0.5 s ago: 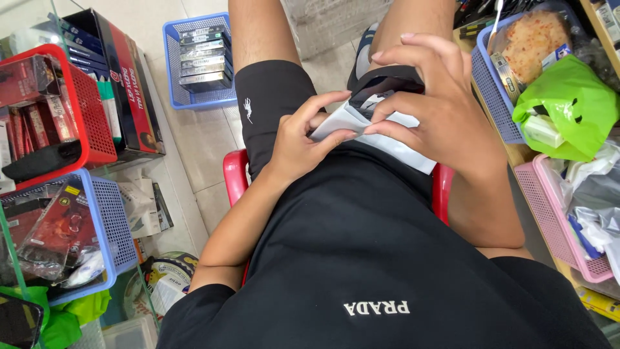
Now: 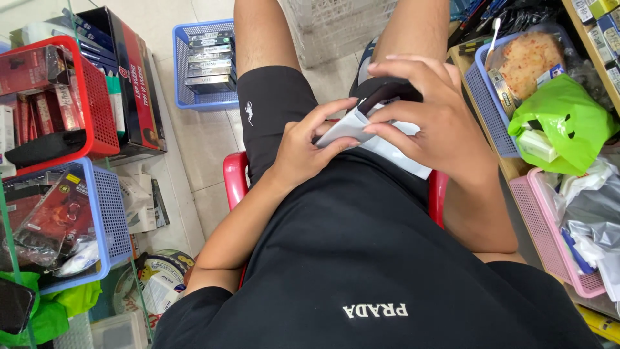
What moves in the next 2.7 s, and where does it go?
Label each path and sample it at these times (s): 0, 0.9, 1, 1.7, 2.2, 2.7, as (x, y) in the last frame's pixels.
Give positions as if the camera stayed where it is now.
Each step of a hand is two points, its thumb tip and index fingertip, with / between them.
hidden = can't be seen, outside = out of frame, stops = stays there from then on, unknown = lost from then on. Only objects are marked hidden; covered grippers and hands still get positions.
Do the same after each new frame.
translucent white plastic sleeve: (345, 128) (358, 132) (358, 132) (345, 126) (346, 132) (361, 113)
black phone case: (374, 100) (389, 107) (386, 108) (355, 117) (350, 128) (361, 114)
left hand: (355, 143)/(349, 97) (361, 149)/(363, 131) (359, 141)/(359, 132) (339, 125)/(343, 120) (339, 131)/(342, 128) (340, 138)/(340, 129)
right hand: (369, 132)/(375, 119) (385, 124)/(394, 110) (382, 124)/(386, 106) (371, 118)/(371, 95) (372, 132)/(363, 114) (408, 102)/(406, 83)

